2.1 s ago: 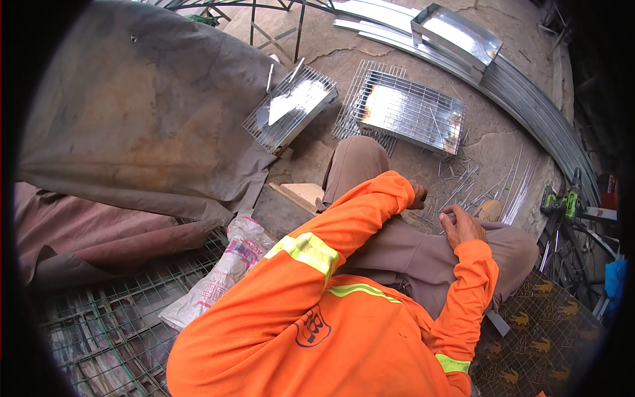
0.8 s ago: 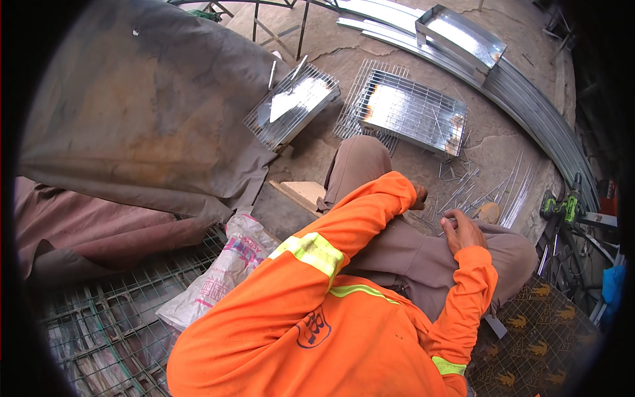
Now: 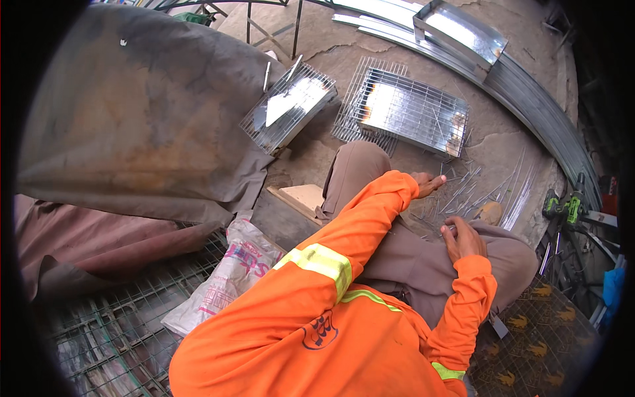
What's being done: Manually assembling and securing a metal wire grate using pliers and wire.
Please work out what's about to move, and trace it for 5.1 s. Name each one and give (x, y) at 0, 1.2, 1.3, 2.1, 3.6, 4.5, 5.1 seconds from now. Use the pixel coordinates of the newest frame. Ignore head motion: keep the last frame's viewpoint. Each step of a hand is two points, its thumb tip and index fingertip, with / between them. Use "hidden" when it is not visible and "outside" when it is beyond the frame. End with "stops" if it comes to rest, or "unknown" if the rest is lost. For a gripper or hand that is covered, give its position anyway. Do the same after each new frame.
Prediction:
left hand: (445, 177)/(434, 187) (403, 108)/(401, 115) (405, 104)/(403, 112) (414, 129)/(404, 140) (435, 123)/(424, 124) (438, 120)/(432, 118) (438, 123)/(431, 118)
right hand: (446, 230)/(451, 225) (450, 234)/(455, 227) (450, 234)/(455, 227) (448, 232)/(454, 230) (451, 243)/(456, 239) (446, 248)/(452, 245) (456, 247)/(463, 244)

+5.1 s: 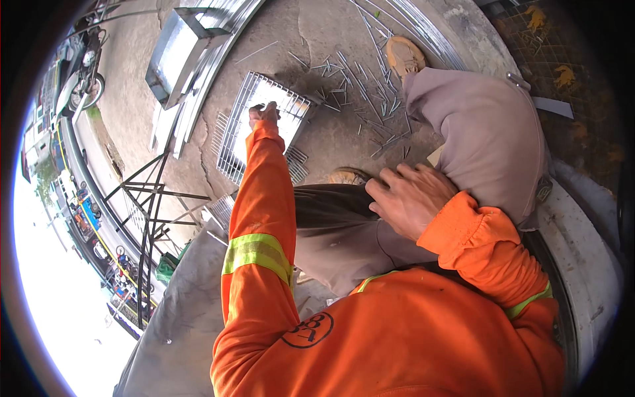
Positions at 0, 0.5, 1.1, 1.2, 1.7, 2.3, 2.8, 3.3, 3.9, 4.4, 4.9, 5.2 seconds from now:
left hand: (274, 101)/(270, 105) (269, 108)/(265, 103) (270, 109)/(266, 101) (271, 107)/(267, 100) (271, 101)/(264, 97) (271, 111)/(264, 103) (270, 113)/(266, 108) (275, 96)/(269, 90) (289, 102)/(288, 95) (285, 100)/(277, 86) (286, 104)/(283, 100) (280, 106)/(279, 102)
right hand: (379, 206)/(383, 191) (383, 204)/(387, 190) (388, 202)/(391, 187) (387, 202)/(390, 187) (386, 202)/(390, 188) (384, 201)/(388, 187) (386, 197)/(388, 183) (389, 193)/(390, 179) (380, 191)/(382, 176) (382, 188)/(386, 175) (375, 188)/(379, 173) (376, 187)/(381, 172)

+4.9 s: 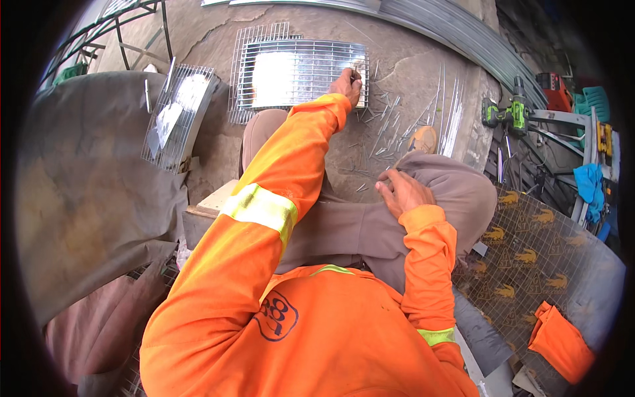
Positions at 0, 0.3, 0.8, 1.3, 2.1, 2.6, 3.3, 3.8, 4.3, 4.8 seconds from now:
left hand: (358, 80)/(355, 76) (355, 76)/(353, 74) (352, 77)/(342, 66) (342, 91)/(339, 86) (332, 85)/(321, 83) (332, 86)/(327, 80) (317, 80)/(308, 79) (312, 112)/(303, 96) (316, 110)/(306, 96) (330, 108)/(321, 106)
right hand: (380, 186)/(386, 180) (381, 185)/(387, 180) (393, 192)/(398, 186) (390, 192)/(395, 187) (394, 193)/(399, 186) (394, 196)/(399, 191) (392, 196)/(397, 190) (382, 195)/(387, 188) (379, 192)/(383, 185) (441, 207)/(440, 198)

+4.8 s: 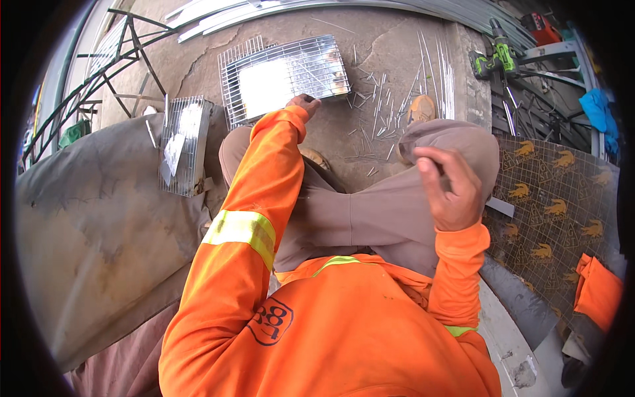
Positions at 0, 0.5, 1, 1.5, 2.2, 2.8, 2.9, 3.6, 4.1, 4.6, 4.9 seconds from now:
metal tray with wire grate top: (286, 79) (286, 79) (286, 79) (286, 79) (293, 81) (266, 22) outside (368, 171) (347, 185) (329, 177) (335, 154)
pliers with yellow and black handles: hidden (446, 233) (451, 236) (512, 243) (370, 65) outside outside (506, 165) (497, 158) (486, 129) (466, 123)
left hand: (320, 102)/(312, 103) (326, 104)/(319, 104) (329, 109)/(322, 108) (306, 87)/(302, 88) (228, 97)/(228, 113) (193, 56)/(206, 69) (168, 53)/(191, 55) (255, 172)/(267, 163) (232, 180)/(253, 167) (226, 169)/(246, 164) (240, 157)/(261, 148)
right hand: (430, 164)/(428, 155) (427, 256)/(441, 257) (441, 254)/(454, 253) (475, 223)/(469, 229) (355, 71)/(365, 86) outside/(359, 3) outside (491, 178)/(483, 177) (482, 173)/(465, 163) (475, 145)/(456, 138) (460, 130)/(439, 124)

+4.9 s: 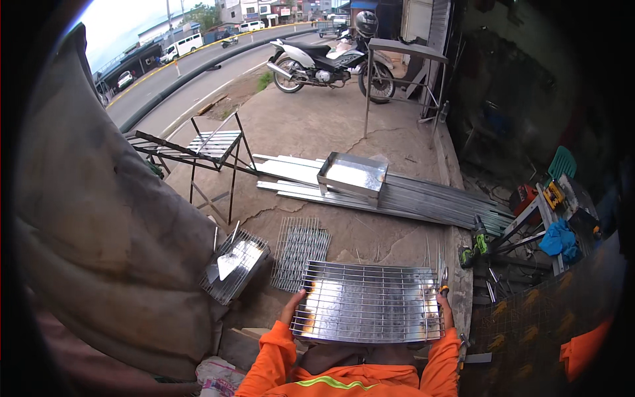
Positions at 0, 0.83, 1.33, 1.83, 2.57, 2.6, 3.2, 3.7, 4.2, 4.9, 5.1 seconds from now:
metal tray with wire grate top: (368, 302) (382, 305) (382, 308) (383, 311) (402, 309) (401, 309) (400, 309) (390, 310) (373, 310) stops
pliers with yellow and black handles: (443, 290) (468, 300) (468, 296) (472, 297) (466, 294) (466, 294) (465, 295) (468, 295) stops
long metal wire with hooked end: (433, 310) (433, 310) (433, 310) (433, 310) (433, 310) (433, 310) (437, 308) (442, 309) (446, 309) (438, 310) (439, 311)
left hand: (303, 291)/(315, 293) (308, 284)/(309, 283) (297, 286)/(300, 283) (295, 284)/(298, 282) (401, 307)/(410, 300) (407, 309)/(418, 303) (428, 307)/(430, 305) (442, 304)/(443, 298) (449, 316)/(451, 308) (442, 310)/(442, 305) (442, 309)/(442, 306)
right hand: (440, 294)/(428, 293) (451, 309)/(451, 308) (450, 309)/(451, 304) (453, 308)/(454, 304) (449, 305)/(448, 303) (449, 305)/(447, 302) (448, 305)/(446, 302) (451, 306)/(449, 303) stops

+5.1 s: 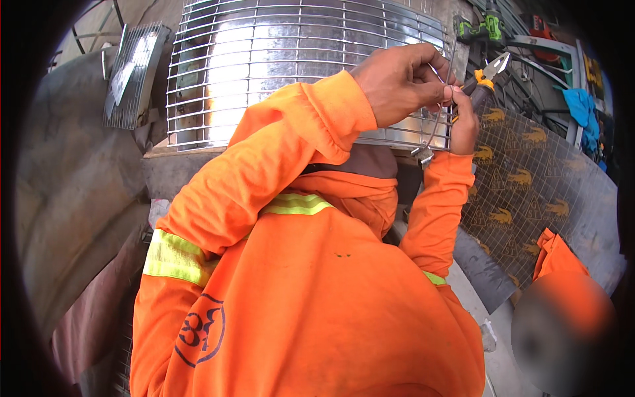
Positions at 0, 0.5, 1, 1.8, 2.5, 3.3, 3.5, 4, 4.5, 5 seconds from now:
metal tray with wire grate top: (304, 65) (314, 75) stops
pliers with yellow and black handles: (483, 81) (517, 148) (478, 181) (456, 162) (448, 158) (451, 156) (450, 155) (448, 153) (446, 150) (444, 148)
long metal wire with hooked end: (443, 94) (450, 97) (448, 99) (457, 103) (459, 106) (459, 107) (461, 107) (461, 106) (454, 110) (448, 115)
left hand: (449, 93)/(446, 85) (454, 100)/(456, 88) (455, 99)/(460, 89) (458, 114)/(466, 102) (459, 117)/(464, 105) (461, 116)/(467, 105) (462, 118)/(468, 106) (461, 117)/(468, 105) (454, 111)/(460, 97) (448, 104)/(449, 91)
right hand: (458, 90)/(450, 83) (498, 160)/(509, 142) (487, 197)/(493, 162) (477, 182)/(467, 143) (471, 169)/(457, 138) (470, 164)/(458, 138) (467, 162)/(456, 138) (469, 156)/(459, 134) (476, 156)/(469, 122) (478, 157)/(465, 119)

